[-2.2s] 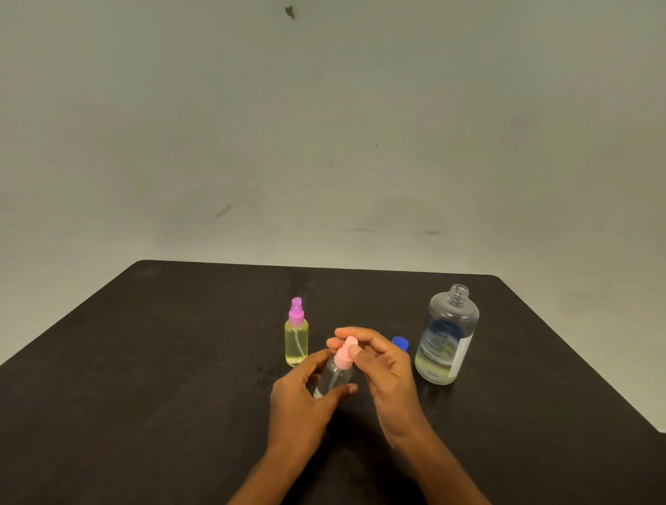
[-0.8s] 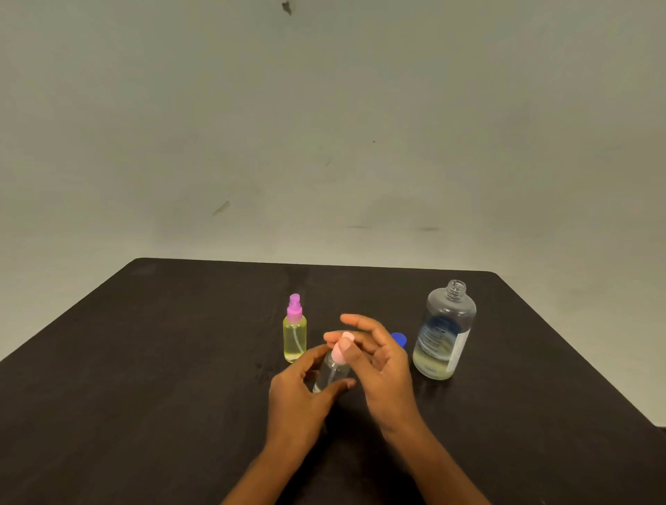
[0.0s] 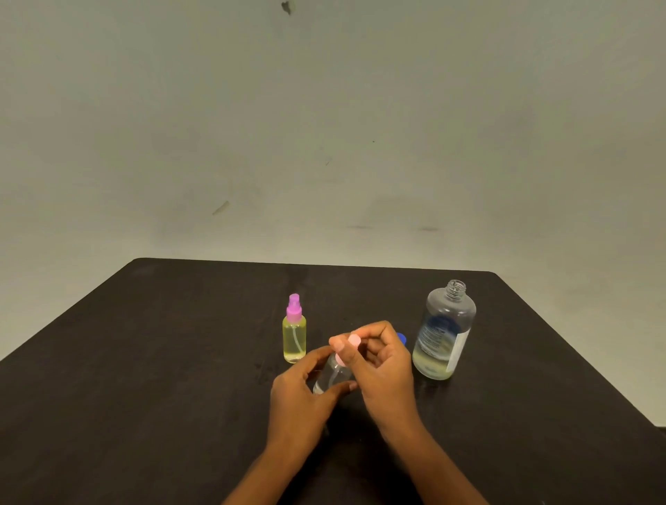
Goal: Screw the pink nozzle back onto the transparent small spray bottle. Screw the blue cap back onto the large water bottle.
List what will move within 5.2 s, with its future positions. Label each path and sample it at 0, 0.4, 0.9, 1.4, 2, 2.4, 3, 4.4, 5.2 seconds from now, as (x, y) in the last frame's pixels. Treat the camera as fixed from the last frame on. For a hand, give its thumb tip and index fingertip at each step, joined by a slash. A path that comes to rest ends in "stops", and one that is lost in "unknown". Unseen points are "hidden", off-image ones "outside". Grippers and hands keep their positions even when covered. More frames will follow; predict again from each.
clear spray bottle with pink nozzle: (334, 372) (335, 373) (293, 342) (232, 332) (219, 339) stops
blue bottle cap: (402, 338) (402, 338) (402, 338) (402, 338) (402, 338) (402, 338) (402, 338) (415, 307) (512, 316)
left hand: (355, 386)/(342, 348) (354, 387)/(343, 351) (315, 348)/(290, 318) (252, 329)/(223, 312) (237, 334)/(208, 319) (238, 333)/(209, 316) (269, 336)/(233, 303) (312, 343)/(276, 295) (458, 353)/(430, 309)
right hand: (333, 342)/(348, 339) (335, 340)/(351, 339) (386, 329)/(386, 315) (358, 355)/(373, 320) (362, 358)/(379, 320) (362, 358)/(378, 324) (348, 354)/(355, 321) (402, 314)/(408, 292) (498, 310)/(497, 299)

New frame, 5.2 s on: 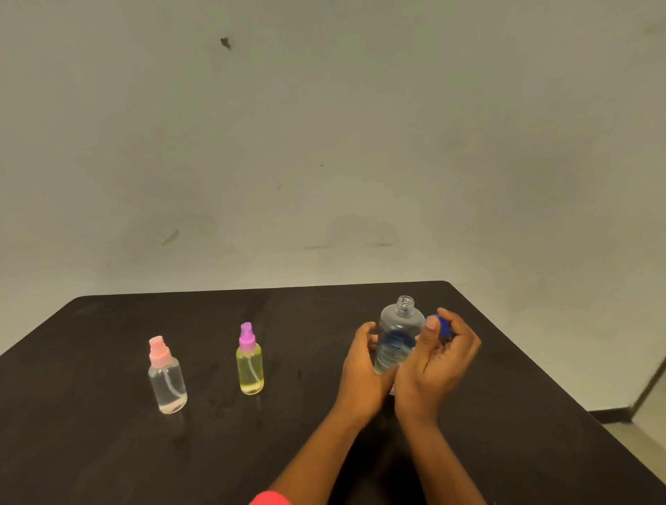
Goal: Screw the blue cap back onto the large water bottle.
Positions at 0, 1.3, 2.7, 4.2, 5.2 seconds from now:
large clear water bottle: (398, 343) (308, 382) (301, 382) (302, 382) (305, 379)
blue bottle cap: (440, 327) (323, 317) (299, 332) stops
left hand: (410, 365)/(382, 324) (330, 409)/(300, 350) (327, 406)/(300, 357) (331, 407)/(302, 353) (329, 403)/(300, 351)
right hand: (437, 321)/(438, 309) (333, 317)/(330, 305) (294, 330)/(311, 318) (289, 337)/(322, 316) (314, 332)/(306, 309)

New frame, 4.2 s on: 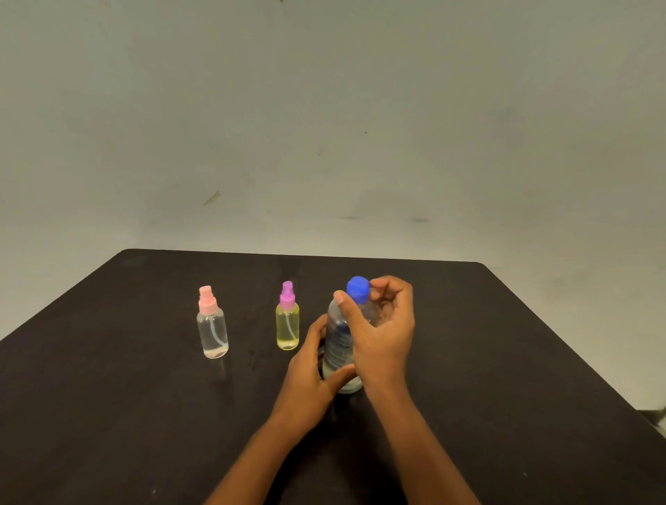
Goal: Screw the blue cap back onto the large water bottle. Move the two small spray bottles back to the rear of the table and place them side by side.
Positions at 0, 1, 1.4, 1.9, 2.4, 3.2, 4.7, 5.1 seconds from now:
large clear water bottle: (343, 339) (345, 337) (343, 337) (342, 337) (344, 337) (345, 337) (452, 318) (450, 324)
blue bottle cap: (358, 288) (357, 286) (357, 288) (356, 287) (357, 287) (357, 287) (468, 274) (466, 275)
left hand: (370, 365)/(343, 313) (367, 362)/(339, 312) (363, 363)/(340, 315) (364, 364)/(337, 315) (364, 363)/(338, 313) (367, 363)/(340, 312) (303, 330)/(297, 308) (235, 322)/(172, 308)
right hand: (334, 296)/(369, 278) (360, 292)/(351, 270) (346, 291)/(362, 267) (339, 291)/(356, 279) (338, 294)/(363, 282) (342, 297)/(366, 275) (421, 303)/(491, 279) (298, 340)/(329, 294)

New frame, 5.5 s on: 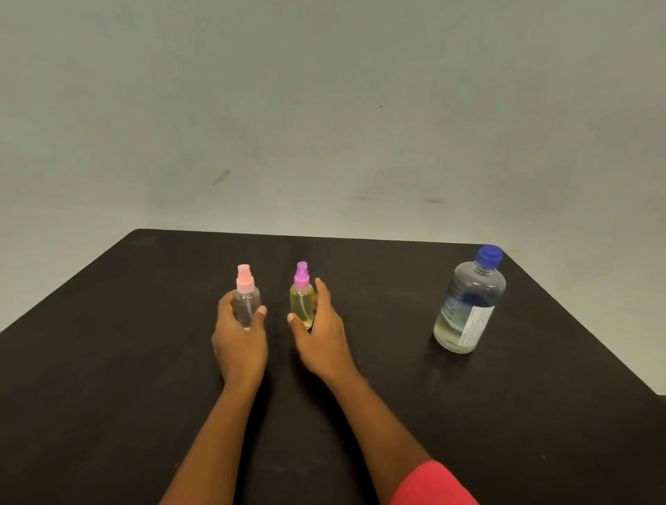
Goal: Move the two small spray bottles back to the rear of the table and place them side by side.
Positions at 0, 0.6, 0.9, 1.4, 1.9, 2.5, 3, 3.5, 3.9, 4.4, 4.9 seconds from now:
clear spray bottle with pink nozzle: (247, 302) (275, 303) (275, 302) (280, 293) (288, 258) (292, 222) stops
yellow spray bottle with purple nozzle: (302, 300) (300, 304) (299, 303) (303, 296) (307, 260) (307, 223) stops
left hand: (260, 308)/(239, 290) (286, 315)/(274, 292) (287, 321)/(271, 294) (288, 311)/(279, 286) (295, 274)/(285, 253) (296, 235)/(289, 223) (295, 230)/(287, 223) (300, 237)/(279, 220) (305, 266)/(278, 241) (343, 317)/(317, 284) (427, 343)/(393, 301)
right hand: (290, 316)/(316, 276) (291, 320)/(296, 292) (288, 325)/(296, 294) (291, 317)/(305, 295) (302, 279)/(308, 258) (305, 239)/(313, 225) (308, 237)/(313, 227) (309, 239)/(323, 222) (313, 264)/(325, 243) (352, 320)/(366, 291) (471, 323)/(548, 317)

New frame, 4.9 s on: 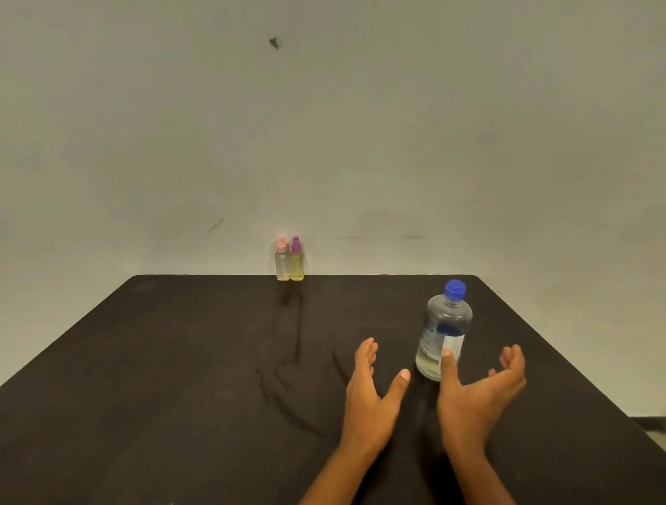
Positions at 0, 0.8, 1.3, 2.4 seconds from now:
large clear water bottle: (443, 335) (375, 333) (352, 306) (340, 258)
blue bottle cap: (455, 289) (380, 289) (354, 265) (342, 227)
left hand: (406, 373)/(374, 335) (380, 351)/(366, 318) (347, 318)/(337, 307) (336, 271)/(328, 267)
right hand: (445, 352)/(512, 343) (359, 357)/(379, 327) (339, 322)/(360, 303) (336, 274)/(353, 259)

